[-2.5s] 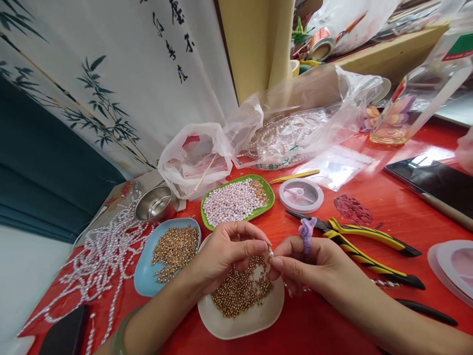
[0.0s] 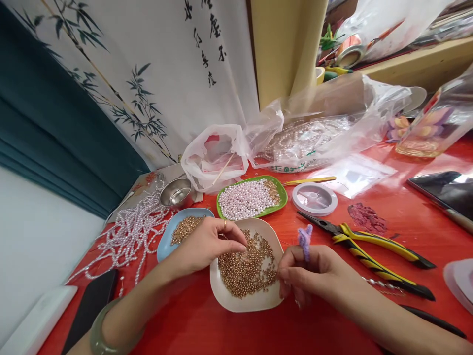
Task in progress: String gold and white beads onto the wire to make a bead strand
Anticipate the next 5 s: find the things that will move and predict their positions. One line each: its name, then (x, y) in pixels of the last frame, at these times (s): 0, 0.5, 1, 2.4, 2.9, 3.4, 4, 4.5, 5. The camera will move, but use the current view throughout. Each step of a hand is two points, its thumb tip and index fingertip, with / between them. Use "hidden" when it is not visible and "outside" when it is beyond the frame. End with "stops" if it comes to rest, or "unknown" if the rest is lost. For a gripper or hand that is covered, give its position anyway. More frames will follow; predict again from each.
gold and white bead strand on wire: (377, 283) (378, 283) (376, 282) (376, 281) (376, 280) (374, 280) (377, 281) (388, 285) (304, 290)
small gold bead: (246, 248) (249, 243) (268, 254) (276, 257) (276, 256) (276, 256) (277, 258) (278, 253) hidden
left hand: (246, 246)/(247, 246) (246, 241)/(247, 241) (267, 254)/(266, 248) (275, 258)/(278, 254) (274, 258)/(275, 252) (276, 257)/(275, 251) (273, 258)/(272, 249) (273, 250)/(270, 241) (296, 267)/(292, 269)
right hand: (275, 271)/(280, 282) (277, 274)/(283, 286) (281, 283)/(285, 295) (284, 282)/(285, 289) (283, 281)/(287, 290) (283, 282)/(287, 291) (280, 271)/(281, 286) (280, 254)/(281, 264) (291, 248)/(295, 260)

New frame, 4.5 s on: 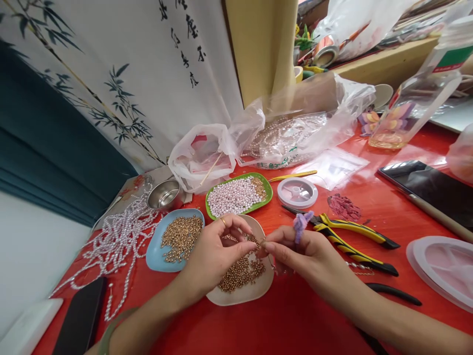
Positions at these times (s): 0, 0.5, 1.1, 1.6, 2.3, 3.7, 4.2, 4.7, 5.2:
gold and white bead strand on wire: (352, 264) (280, 276) (240, 312) (210, 318) (217, 317) (231, 320) (228, 321) stops
left hand: (255, 243)/(253, 234) (273, 256)/(272, 258) (253, 252)/(265, 246) (253, 268)/(253, 262) (254, 273)/(256, 271) (258, 277)/(260, 275) (260, 278)/(260, 278) stops
right hand: (261, 245)/(263, 255) (269, 238)/(273, 250) (269, 237)/(254, 240) (259, 235)/(258, 248) (268, 251)/(251, 245) (283, 272)/(290, 292) (282, 279)/(299, 305) (278, 277)/(296, 301) (283, 275)/(299, 306)

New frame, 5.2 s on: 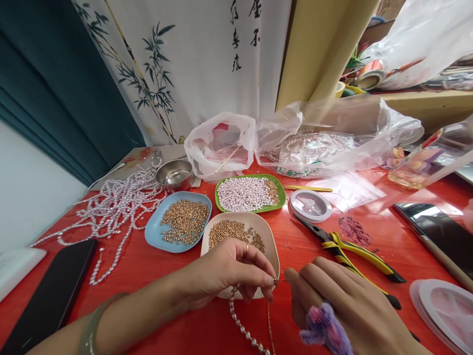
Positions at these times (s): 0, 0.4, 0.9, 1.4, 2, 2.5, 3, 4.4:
gold and white bead strand on wire: (234, 315) (234, 313) (238, 309) stops
left hand: (277, 284)/(274, 282) (272, 277)/(273, 275) (277, 277)/(276, 271) (277, 282)/(277, 271) (281, 284)/(279, 273) (283, 286)/(279, 277) (282, 283)/(279, 265) (277, 276)/(274, 267)
right hand: (308, 285)/(310, 318) (296, 280)/(268, 267) (295, 281)/(282, 282) (292, 281)/(281, 283) (300, 284)/(286, 291) (303, 287)/(288, 296) (289, 280)/(278, 289) (276, 278)/(279, 284)

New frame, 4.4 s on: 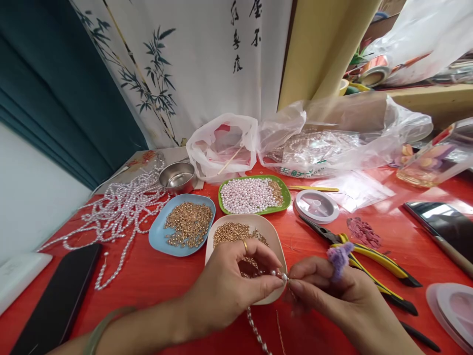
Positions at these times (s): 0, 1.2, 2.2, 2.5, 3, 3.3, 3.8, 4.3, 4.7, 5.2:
gold and white bead strand on wire: (249, 316) (252, 326) (249, 322) (248, 331) (249, 330) (248, 330) (246, 328) (248, 321) (250, 314) (246, 319)
left hand: (286, 281)/(281, 272) (278, 278)/(285, 285) (274, 279)/(279, 280) (269, 279)/(274, 282) (263, 271)/(268, 276) (262, 270)/(268, 275) (268, 270)/(272, 273) (280, 275)/(279, 267) (274, 264)/(274, 267) (269, 270)/(274, 275)
right hand: (284, 283)/(288, 289) (283, 287)/(279, 284) (285, 275)/(289, 280) (283, 281)/(285, 283) (282, 285)/(268, 271) (282, 275)/(273, 282) (286, 280)/(279, 285) (280, 278)/(283, 295) (286, 273)/(286, 287) (283, 269)/(286, 290)

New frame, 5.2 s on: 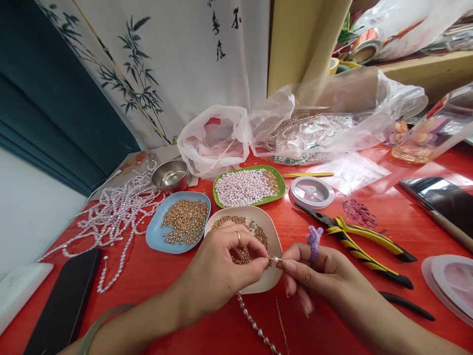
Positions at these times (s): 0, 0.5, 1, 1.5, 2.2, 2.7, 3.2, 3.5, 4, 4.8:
gold and white bead strand on wire: (243, 308) (261, 306) (258, 315) (259, 316) (258, 319) (257, 328) (252, 329) (251, 331) (260, 325) (257, 331)
left hand: (264, 259)/(270, 263) (264, 267)/(271, 272) (262, 268)/(273, 274) (266, 267)/(272, 275) (266, 261)/(275, 267) (268, 265)/(280, 275) (267, 265)/(270, 277) (268, 268)/(268, 279) (262, 263)/(268, 277) (265, 268)/(267, 280)
right hand: (277, 256)/(282, 276) (278, 258)/(283, 278) (277, 262)/(281, 275) (281, 266)/(280, 283) (294, 260)/(285, 268) (296, 262)/(289, 277) (299, 272)/(281, 266) (292, 262)/(281, 271) (299, 257)/(295, 269) (293, 264)/(287, 278)

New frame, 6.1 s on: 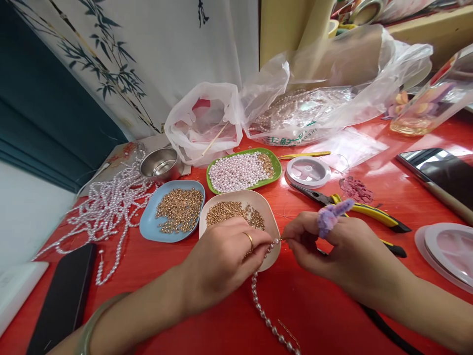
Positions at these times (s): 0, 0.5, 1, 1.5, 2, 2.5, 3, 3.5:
gold and white bead strand on wire: (257, 303) (259, 308) (272, 301) (269, 297) (266, 300) (265, 303) (274, 301) (276, 306)
left hand: (269, 245)/(277, 244) (266, 246)/(268, 255) (267, 247)/(275, 256) (271, 249)/(279, 250) (268, 248)/(274, 247) (266, 247)/(267, 250) (266, 246)/(268, 253) (267, 251)/(262, 259)
right hand: (298, 239)/(288, 244) (297, 244)/(284, 255) (305, 238)/(292, 249) (303, 238)/(294, 250) (297, 233)/(287, 241) (297, 242)/(290, 256) (296, 234)/(288, 239) (290, 250)/(276, 253)

